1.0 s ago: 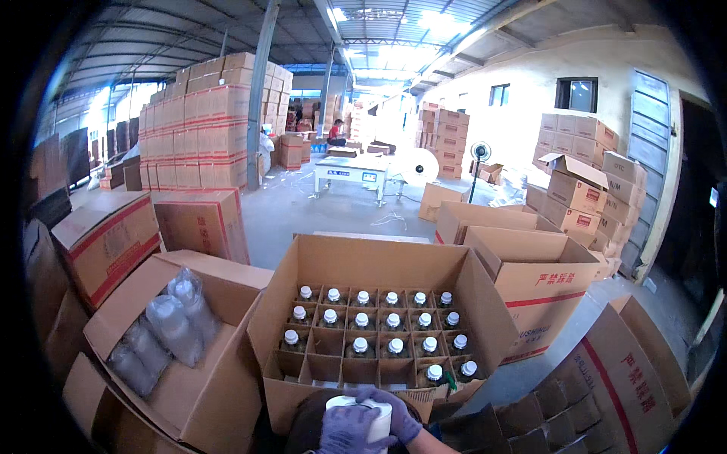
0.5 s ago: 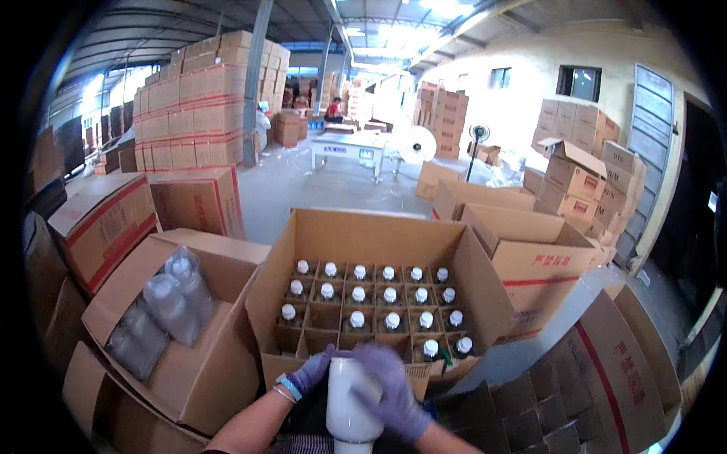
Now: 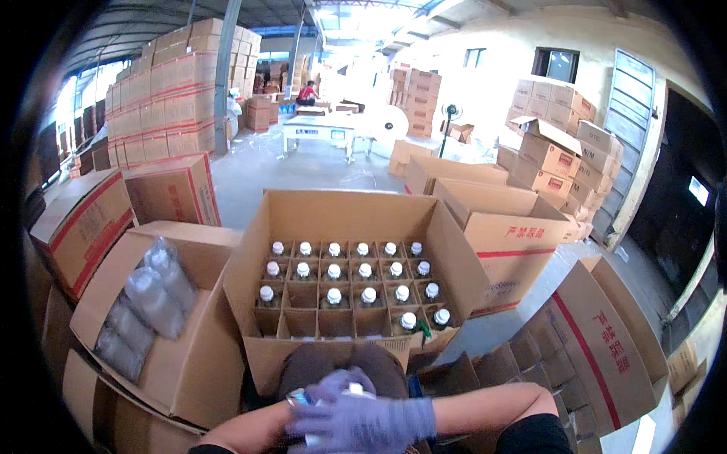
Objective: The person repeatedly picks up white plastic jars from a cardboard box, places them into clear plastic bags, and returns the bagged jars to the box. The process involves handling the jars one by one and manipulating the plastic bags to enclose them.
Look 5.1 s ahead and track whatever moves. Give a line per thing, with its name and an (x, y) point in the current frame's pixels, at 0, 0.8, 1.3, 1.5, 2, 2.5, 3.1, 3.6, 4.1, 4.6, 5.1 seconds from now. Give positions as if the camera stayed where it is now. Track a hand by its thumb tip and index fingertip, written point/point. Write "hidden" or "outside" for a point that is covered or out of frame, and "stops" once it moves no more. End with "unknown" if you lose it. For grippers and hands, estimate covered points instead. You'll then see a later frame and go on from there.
white plastic jar with handle: (346, 411) (330, 433) (336, 427) (334, 429) (341, 429) (343, 431) (344, 437) (327, 388) (311, 384) (335, 393) (340, 385)
left hand: (357, 384)/(363, 387) (311, 439)/(323, 396) (325, 434)/(325, 400) (324, 424)/(320, 398) (329, 420)/(329, 403) (327, 409)/(342, 397) (329, 432)/(326, 418) (286, 374)/(301, 363) (287, 357)/(319, 347) (323, 410)/(318, 373) (316, 375)/(313, 349)
right hand: outside/(305, 441) outside/(320, 410) (359, 430)/(336, 384) (358, 432)/(325, 391) (373, 426)/(343, 385) outside/(344, 420) (372, 435)/(356, 390) (417, 351)/(377, 337) (344, 419)/(354, 350) (359, 412)/(370, 354) (379, 348)/(390, 328)

